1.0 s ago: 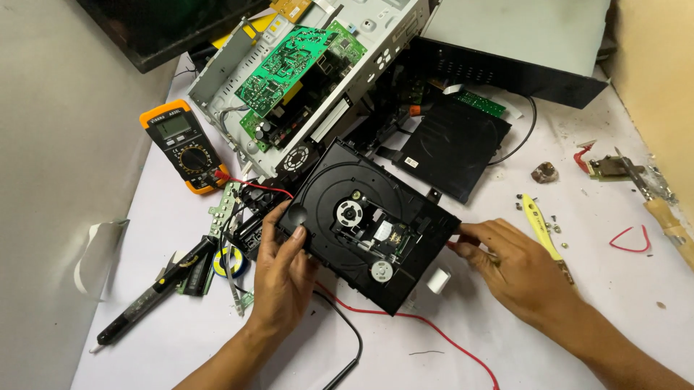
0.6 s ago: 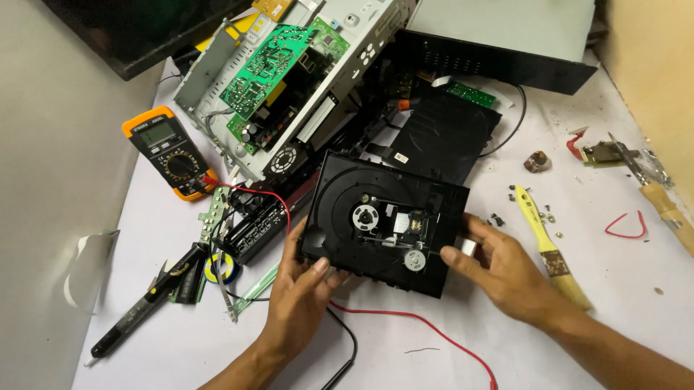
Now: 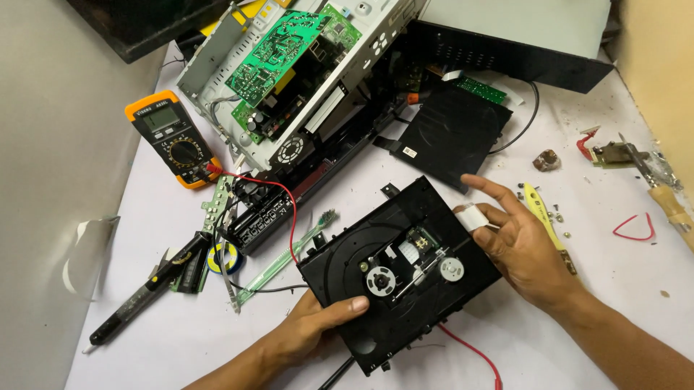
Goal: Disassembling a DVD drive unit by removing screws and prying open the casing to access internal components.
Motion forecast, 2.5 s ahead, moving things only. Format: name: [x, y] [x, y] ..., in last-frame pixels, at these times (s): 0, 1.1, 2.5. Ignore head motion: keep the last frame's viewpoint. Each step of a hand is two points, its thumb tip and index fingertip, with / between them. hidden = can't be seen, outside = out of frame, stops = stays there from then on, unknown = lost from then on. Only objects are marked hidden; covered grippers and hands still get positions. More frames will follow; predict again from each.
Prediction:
left hand: [365, 303]/[376, 294] [385, 354]/[400, 299] [383, 351]/[399, 300]
right hand: [476, 233]/[460, 183] [434, 278]/[434, 236] [437, 279]/[422, 260]

